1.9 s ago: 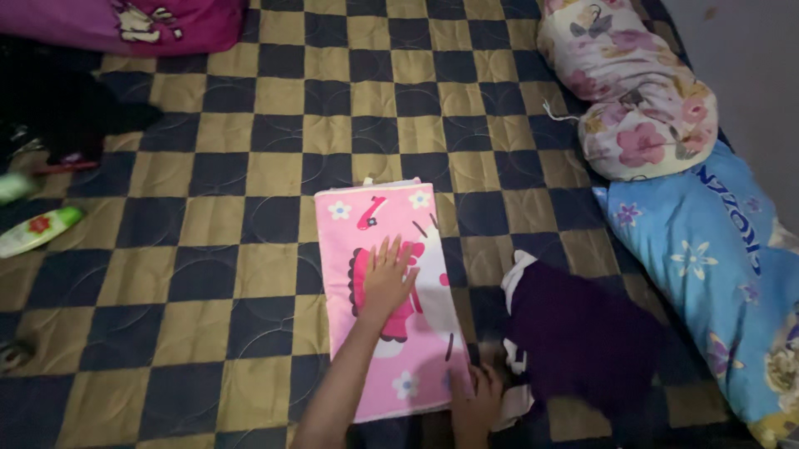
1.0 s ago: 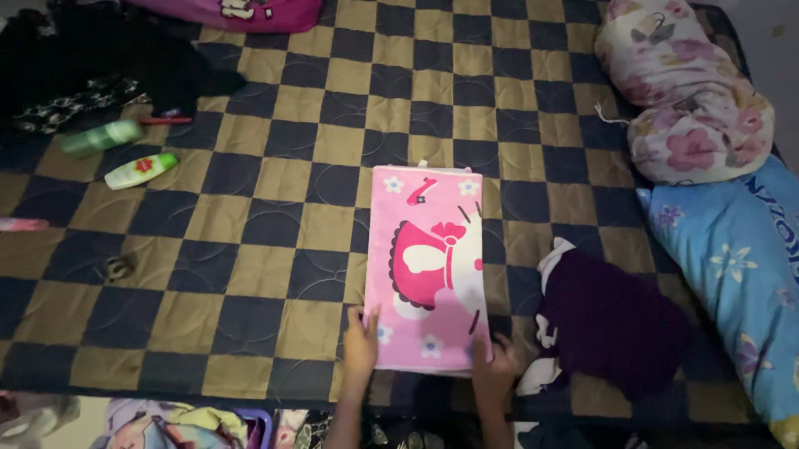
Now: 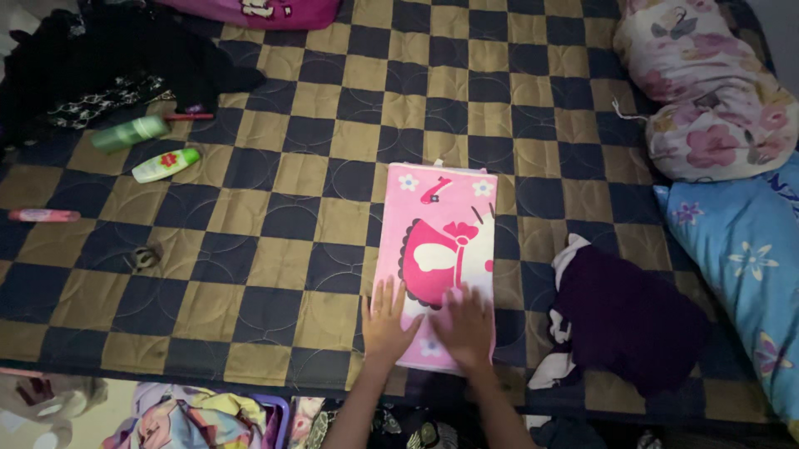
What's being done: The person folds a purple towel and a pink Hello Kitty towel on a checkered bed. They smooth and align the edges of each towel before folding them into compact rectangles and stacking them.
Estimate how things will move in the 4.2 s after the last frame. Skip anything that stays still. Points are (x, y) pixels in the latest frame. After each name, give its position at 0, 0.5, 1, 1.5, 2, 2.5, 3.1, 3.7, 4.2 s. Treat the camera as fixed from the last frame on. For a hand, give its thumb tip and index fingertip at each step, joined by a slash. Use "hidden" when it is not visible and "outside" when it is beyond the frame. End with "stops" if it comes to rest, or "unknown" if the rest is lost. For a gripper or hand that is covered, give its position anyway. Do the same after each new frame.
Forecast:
left hand: (421, 316)/(401, 281) (418, 313)/(409, 287) (425, 270)/(423, 245) (413, 265)/(393, 237) (431, 240)/(427, 215) (433, 199)/(431, 177) (433, 191)/(410, 162) (432, 244)/(397, 211) (408, 294)/(390, 260)
right hand: (433, 317)/(449, 288) (433, 324)/(442, 299) (427, 271)/(429, 249) (458, 272)/(474, 250) (434, 243)/(440, 221) (436, 193)/(439, 175) (437, 192)/(450, 167) (443, 242)/(467, 213) (450, 303)/(468, 273)

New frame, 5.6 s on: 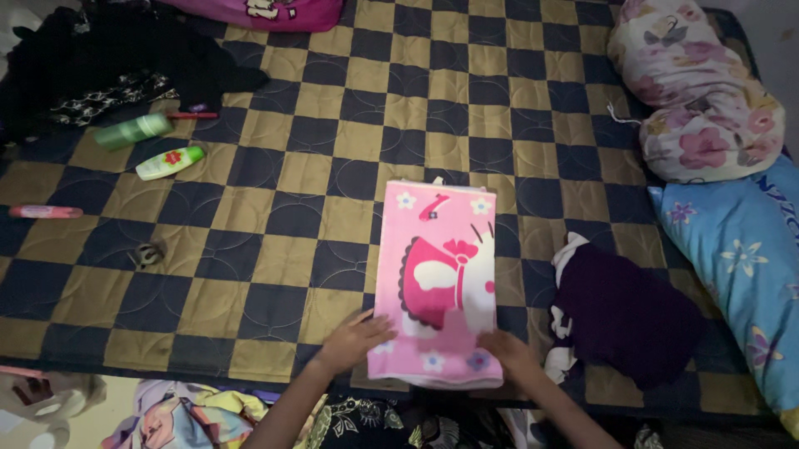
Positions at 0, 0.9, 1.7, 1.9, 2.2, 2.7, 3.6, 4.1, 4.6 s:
pink Hello Kitty towel: (436, 282) (435, 261) (438, 256) stops
left hand: (373, 340)/(395, 332) (380, 267)/(381, 265) (393, 282)/(383, 271) (439, 286)/(441, 268) (441, 284)/(441, 261) (438, 285)/(420, 251) (411, 308)/(404, 280) (420, 284)/(414, 253) (368, 290)/(391, 263)
right hand: (490, 355)/(477, 341) (490, 278)/(485, 284) (486, 292)/(494, 283) (447, 287)/(450, 270) (443, 287)/(444, 261) (442, 283)/(461, 251) (450, 315)/(456, 293) (433, 282)/(435, 257) (501, 289)/(496, 268)

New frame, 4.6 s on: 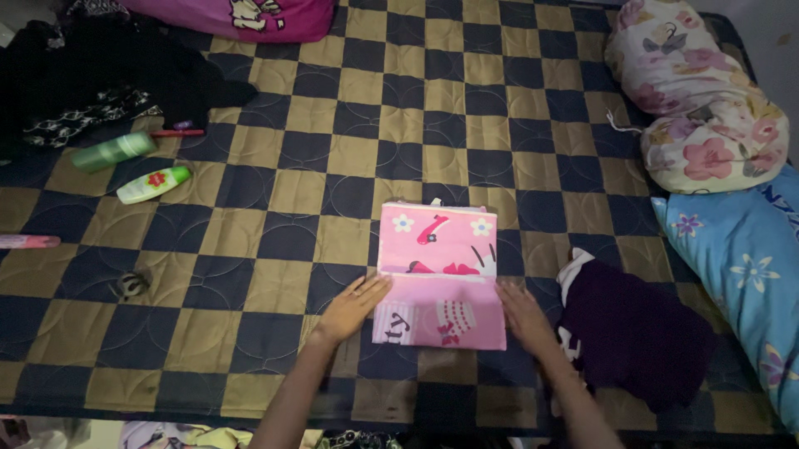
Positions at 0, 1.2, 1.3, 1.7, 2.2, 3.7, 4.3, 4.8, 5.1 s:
pink Hello Kitty towel: (438, 276) (441, 304) (441, 287) (434, 277) stops
left hand: (364, 310)/(388, 283) (377, 327)/(382, 315) (380, 310)/(379, 302) (382, 279)/(371, 272) (425, 270)/(423, 249) (407, 284)/(375, 252) (399, 319)/(385, 278) (395, 315)/(389, 281) (409, 319)/(410, 284)
right hand: (503, 307)/(497, 285) (495, 331)/(490, 317) (496, 316)/(490, 304) (488, 283)/(486, 289) (433, 280)/(434, 260) (464, 287)/(486, 262) (464, 317)/(476, 285) (461, 313)/(466, 284) (429, 321)/(424, 296)

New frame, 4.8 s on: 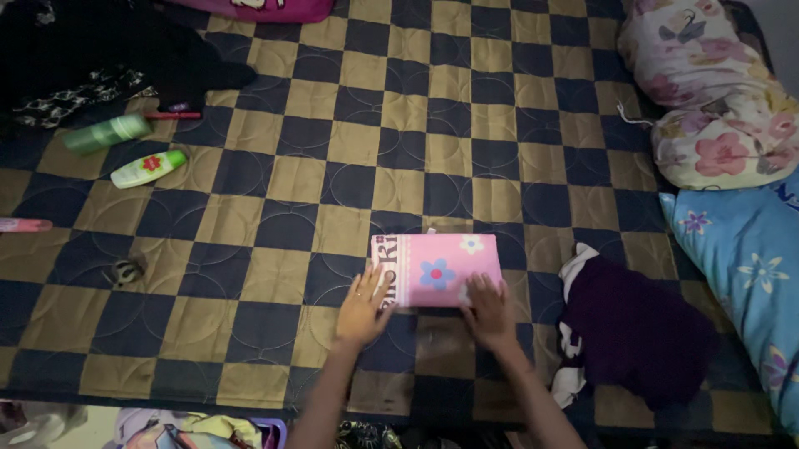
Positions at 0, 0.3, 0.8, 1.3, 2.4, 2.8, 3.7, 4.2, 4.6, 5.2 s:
pink Hello Kitty towel: (436, 269) (436, 269) (436, 269) (430, 269) (406, 313) (406, 313) (406, 313) (406, 313) (417, 312) (433, 316)
left hand: (396, 306)/(391, 272) (410, 311)/(412, 276) (397, 313)/(405, 276) (373, 290)/(379, 273) (398, 306)/(397, 281) (407, 305)/(395, 271) (369, 323)/(352, 296) (378, 338)/(358, 311) (369, 325)/(348, 306) (375, 315)/(373, 307)
right hand: (462, 306)/(469, 277) (431, 314)/(426, 288) (445, 311)/(446, 280) (491, 302)/(484, 279) (397, 305)/(395, 280) (404, 306)/(410, 271) (438, 331)/(464, 302) (428, 345)/(449, 322) (458, 324)/(488, 308) (484, 336)/(483, 327)

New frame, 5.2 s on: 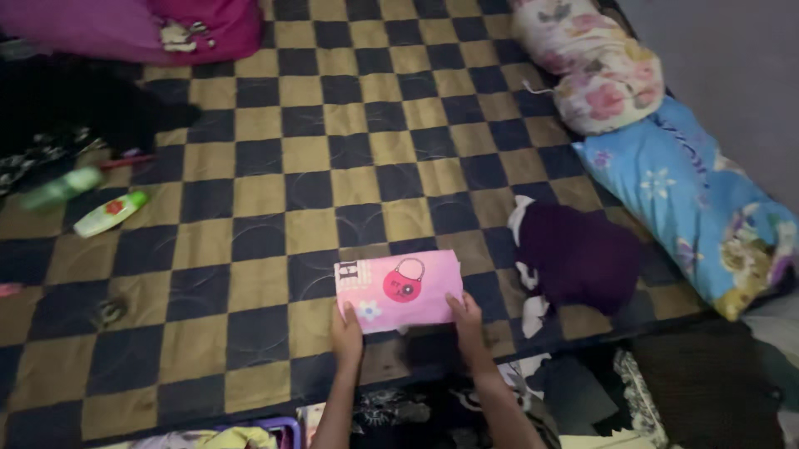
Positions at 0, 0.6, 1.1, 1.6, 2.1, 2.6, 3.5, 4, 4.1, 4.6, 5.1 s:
pink Hello Kitty towel: (399, 291) (573, 245) (607, 233) (626, 227) (626, 227) (626, 227) (591, 241) (616, 247) (616, 250) (599, 242) (599, 242)
left hand: (348, 304)/(346, 299) (507, 239)/(510, 234) (548, 223)/(546, 216) (588, 215)/(573, 190) (598, 217)/(602, 197) (604, 205)/(590, 185) (551, 206)/(539, 203) (592, 193)/(584, 191) (594, 194)/(586, 192) (620, 180)/(620, 165) (641, 217)/(639, 187)
right hand: (449, 297)/(448, 291) (634, 265)/(624, 267) (667, 260)/(651, 260) (680, 254)/(700, 250) (598, 223)/(604, 203) (605, 224)/(615, 200) (645, 251)/(632, 252) (667, 284)/(661, 282) (667, 286)/(657, 283) (681, 272)/(715, 283) (628, 230)/(664, 213)

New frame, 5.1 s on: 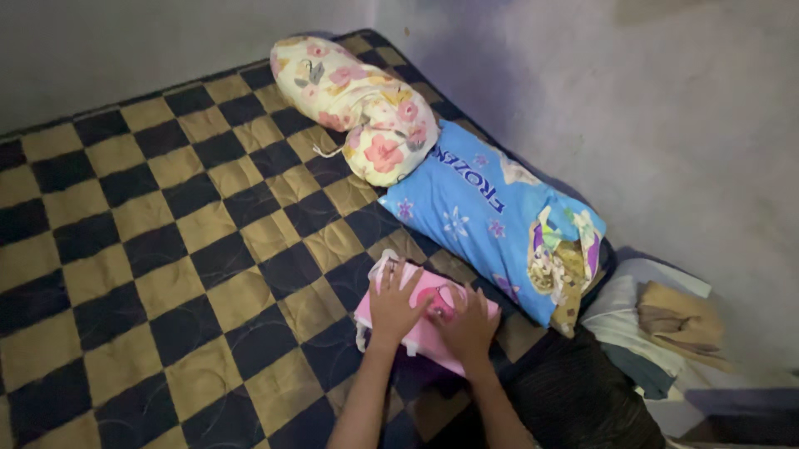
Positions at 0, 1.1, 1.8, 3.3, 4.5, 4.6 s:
left hand: (432, 297)/(419, 268) (351, 365)/(325, 331) outside outside outside outside
right hand: (428, 314)/(452, 284) (421, 382)/(454, 353) outside/(352, 448) outside outside outside

